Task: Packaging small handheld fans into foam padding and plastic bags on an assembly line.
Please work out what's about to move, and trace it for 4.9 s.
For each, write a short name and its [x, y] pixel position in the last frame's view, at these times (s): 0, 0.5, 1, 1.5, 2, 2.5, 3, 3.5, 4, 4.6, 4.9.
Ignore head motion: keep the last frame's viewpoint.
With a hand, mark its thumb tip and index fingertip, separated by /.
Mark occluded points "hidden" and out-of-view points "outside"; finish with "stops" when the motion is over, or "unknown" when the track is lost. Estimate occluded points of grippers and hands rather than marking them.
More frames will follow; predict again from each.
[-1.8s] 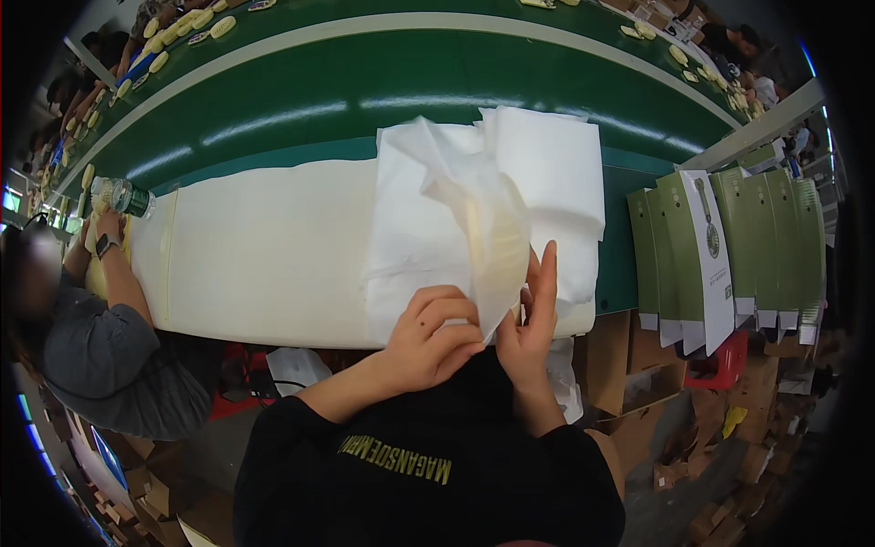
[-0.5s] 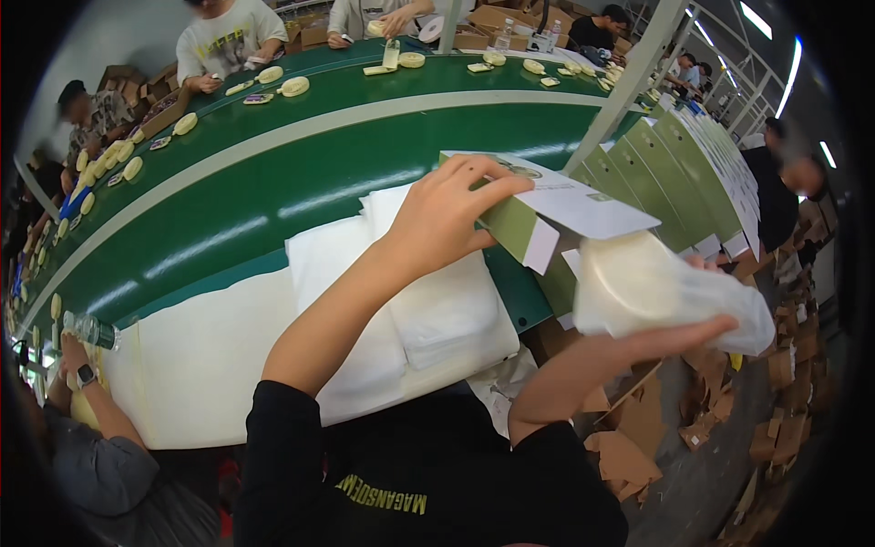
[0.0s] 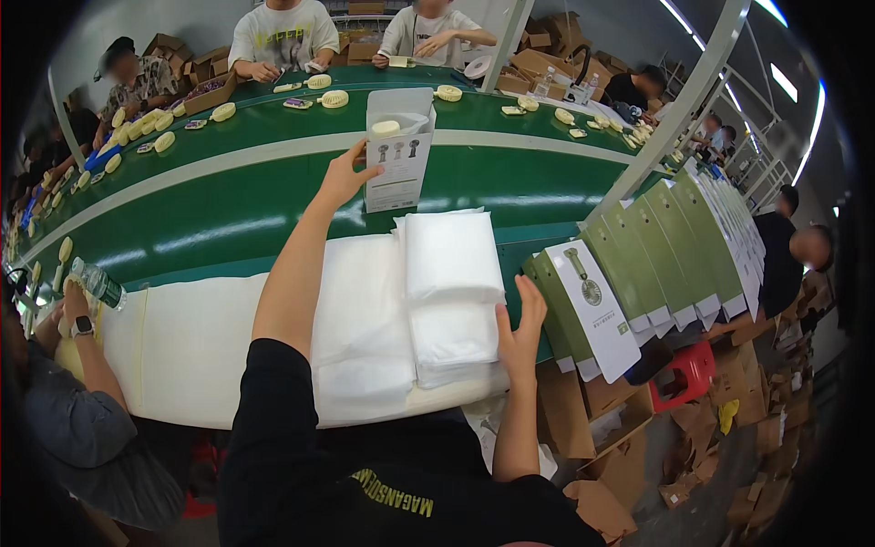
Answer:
cream handheld fan: [387, 129] [470, 109] [470, 109] [470, 109] [470, 109] [470, 109] [470, 109] hidden hidden hidden hidden
cream handheld fan: hidden hidden hidden hidden hidden hidden hidden [154, 330] [146, 322] [476, 330] [480, 373]
thin white plastic bag: [407, 124] [478, 102] [478, 102] [478, 102] [478, 102] [478, 102] [478, 102] hidden hidden hidden hidden
green and white fan box: [398, 157] [498, 138] stops
left hand: [386, 171]/[374, 136] [354, 210]/[340, 177] [323, 284]/[320, 262] [336, 296]/[333, 274] [333, 297]/[333, 274] [333, 296]/[332, 274] [331, 296]/[332, 274] [249, 268]/[240, 245] [142, 354]/[127, 337] [387, 385]/[382, 374] [381, 374]/[375, 367]
right hand: [498, 309]/[515, 282] [510, 331]/[510, 313] [522, 332]/[517, 317] [526, 329]/[519, 313] [525, 330]/[517, 314] [521, 330]/[521, 308] [520, 328]/[521, 305] [524, 325]/[521, 304] [521, 327]/[517, 307] [474, 357]/[457, 334] [510, 384]/[455, 384]

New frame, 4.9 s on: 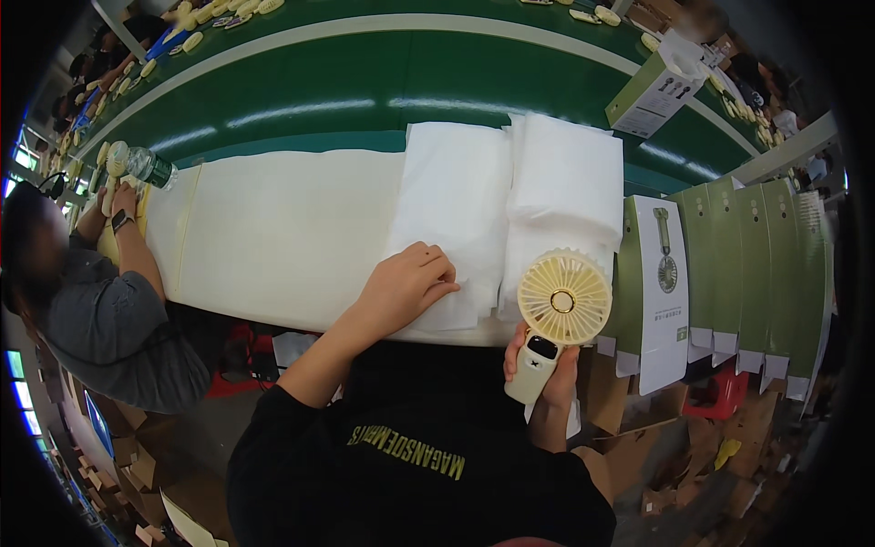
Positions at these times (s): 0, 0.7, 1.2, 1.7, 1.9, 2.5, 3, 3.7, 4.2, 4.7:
cream handheld fan: [554, 323] [538, 346] [481, 329] [521, 277] [502, 205] [619, 406] [781, 297] hidden hidden hidden
thin white plastic bag: [448, 223] [441, 223] [439, 222] [500, 238] [507, 230] [621, 417] [788, 313] [597, 1] stops
green and white fan box: [656, 287] [656, 287] [656, 287] [656, 287] [656, 287] [657, 279] [720, 212] [561, 40] [587, 41] [587, 41]
left hand: [452, 288]/[448, 279] [442, 335]/[446, 322] [446, 285]/[445, 278] [487, 329]/[478, 281] [455, 302]/[446, 253] [628, 306]/[664, 319] [641, 200]/[688, 148] [528, 48]/[507, 8] [416, 201]/[423, 181] [256, 185]/[251, 156]
right hand: [577, 346]/[524, 321] [555, 378]/[514, 328] [490, 369]/[476, 319] [514, 299]/[538, 261] [492, 327]/[524, 300] [642, 444]/[685, 397] [750, 344]/[814, 346] [547, 272]/[556, 247] [552, 279]/[557, 254] [558, 279]/[561, 255]

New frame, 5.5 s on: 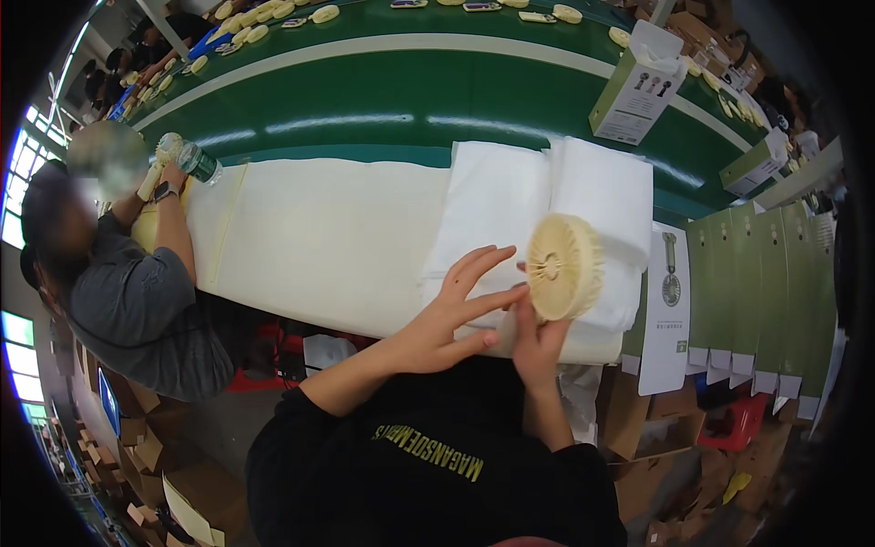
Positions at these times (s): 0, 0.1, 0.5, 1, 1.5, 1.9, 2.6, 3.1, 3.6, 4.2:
cream handheld fan: [558, 276] [597, 293] [586, 333] [494, 328] [564, 293] [582, 272] [610, 415] [766, 383] hidden hidden
thin white plastic bag: [489, 219] [489, 219] [490, 232] [491, 222] [534, 272] [591, 299] [612, 420] [749, 398] [635, 45] [647, 57]
green and white fan box: [660, 305] [660, 305] [660, 305] [660, 305] [660, 305] [660, 305] [661, 309] [729, 306] [665, 93] [673, 133]
left hand: [485, 300]/[498, 273] [500, 323]/[506, 297] [481, 296]/[480, 291] [497, 289]/[497, 288] [545, 354]/[546, 339] [530, 350]/[540, 327] [633, 341]/[662, 346] [671, 320]/[721, 300] [629, 86]/[616, 35] [512, 137]/[512, 88]
right hand: [521, 302]/[535, 268] [567, 304]/[577, 275] [613, 345]/[583, 318] [522, 359]/[502, 321] [562, 318]/[587, 281] [571, 352]/[610, 348] [644, 412]/[641, 391] [779, 431]/[790, 409] [618, 294]/[636, 275] [612, 301]/[626, 284]

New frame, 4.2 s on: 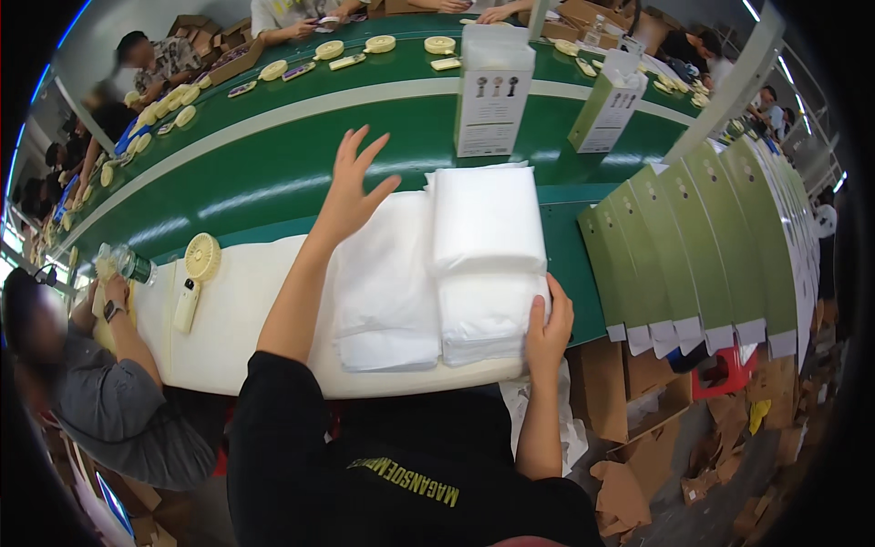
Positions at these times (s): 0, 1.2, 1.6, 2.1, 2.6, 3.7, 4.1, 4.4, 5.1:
cream handheld fan: [195, 276] [477, 312] [411, 369] [413, 359] [441, 300] [635, 403] [767, 289] [449, 68] [480, 72]
thin white plastic bag: [388, 280] [372, 280] [365, 272] [363, 270] [399, 285] [601, 405] [773, 296] [475, 58] [487, 62]
green and white fan box: [766, 243] [766, 243] [766, 243] [766, 243] [766, 243] [774, 254] [677, 185] [469, 81] [466, 101]
left hand: [390, 179]/[378, 133] [387, 334]/[381, 331] [382, 329]/[386, 332] [377, 320]/[382, 326] [421, 362]/[417, 350] [731, 248]/[782, 241] [569, 178]/[627, 134] [447, 117]/[431, 77] [390, 192]/[382, 153]
right hand: [537, 299]/[548, 278] [504, 313]/[460, 308] [429, 384]/[402, 363] [437, 379]/[411, 352] [441, 346]/[455, 303] [609, 431]/[653, 386] [804, 312]/[814, 295] [540, 243]/[574, 203] [527, 280]/[532, 264]

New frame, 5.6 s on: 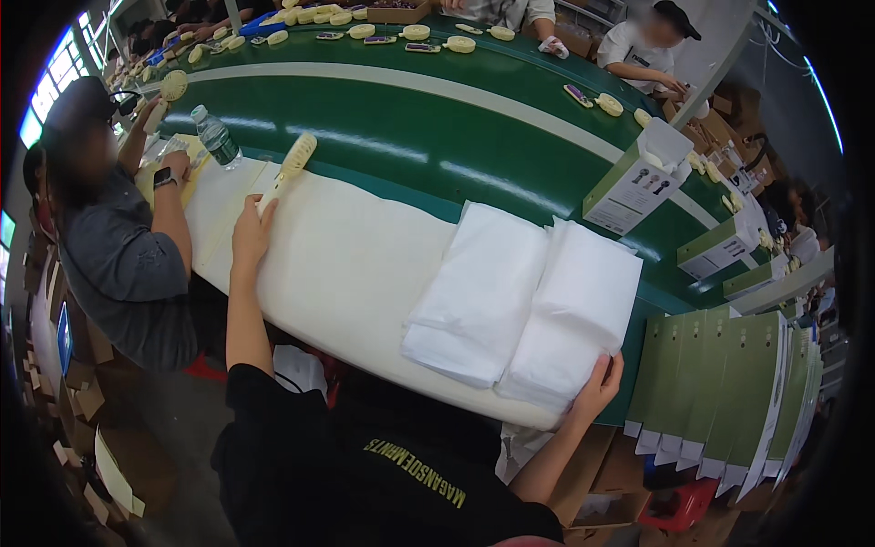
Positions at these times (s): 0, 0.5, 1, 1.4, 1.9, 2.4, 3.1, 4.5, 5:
cream handheld fan: [290, 168] [574, 357] [466, 382] [458, 352] [418, 326] [460, 287] [533, 445] hidden hidden
thin white plastic bag: [474, 290] [474, 290] [458, 277] [437, 309] [426, 297] [465, 248] [511, 437] [580, 122] [580, 122]
thin white plastic bag: hidden hidden hidden hidden hidden hidden [409, 223] [409, 223] [401, 248]
green and white fan box: [756, 399] [756, 399] [756, 399] [756, 399] [756, 399] [756, 399] [742, 379] [549, 145] [517, 142]
left hand: [274, 205]/[261, 196] [458, 358]/[455, 339] [439, 339]/[439, 337] [419, 292]/[419, 298] [419, 275]/[417, 277] [436, 356]/[439, 310] [658, 456]/[712, 449] [521, 144]/[518, 113] [384, 303]/[393, 299]
right hand: [604, 359]/[612, 345] [537, 378]/[545, 331] [480, 422]/[460, 375] [451, 390]/[469, 353] [423, 372]/[447, 324] [462, 331]/[498, 299] [476, 422]/[552, 464] [525, 329]/[532, 320] [547, 333]/[549, 323]

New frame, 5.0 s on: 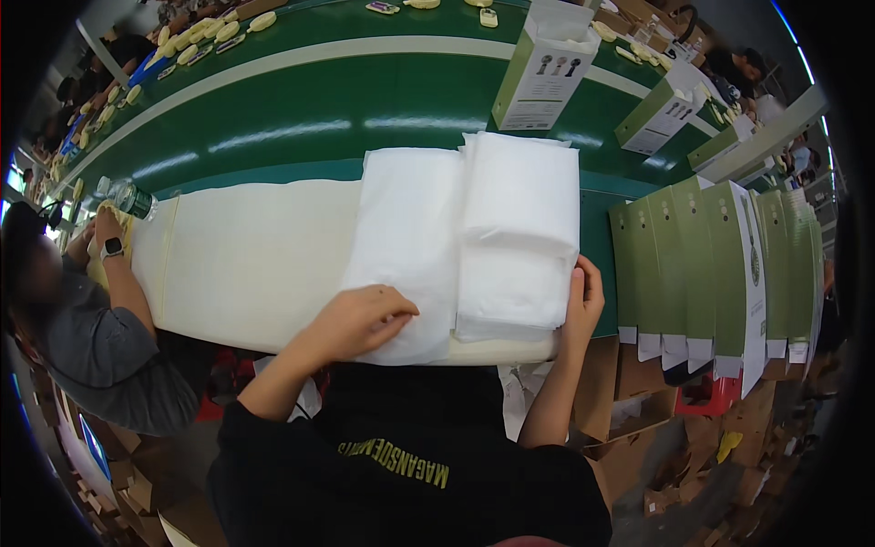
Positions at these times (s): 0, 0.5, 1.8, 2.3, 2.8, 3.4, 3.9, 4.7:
cream handheld fan: hidden hidden hidden [179, 217] [196, 228] [424, 294] [443, 320] [354, 285]
thin white plastic bag: [407, 253] [403, 241] [396, 235] [392, 236] [380, 237] [380, 237] [372, 240] [347, 262]
left hand: [401, 310]/[409, 302] [433, 281]/[436, 243] [427, 327]/[431, 301] [362, 285]/[364, 276] [192, 248]/[177, 235] [365, 316]/[369, 304] [372, 302]/[372, 295] [358, 314]/[363, 309]
right hand: [577, 269]/[573, 256] [579, 269]/[572, 258] [584, 271]/[577, 260] [588, 271]/[579, 259] [591, 272]/[580, 259] [427, 315]/[442, 272] [481, 333]/[463, 306] [392, 324]/[414, 275]

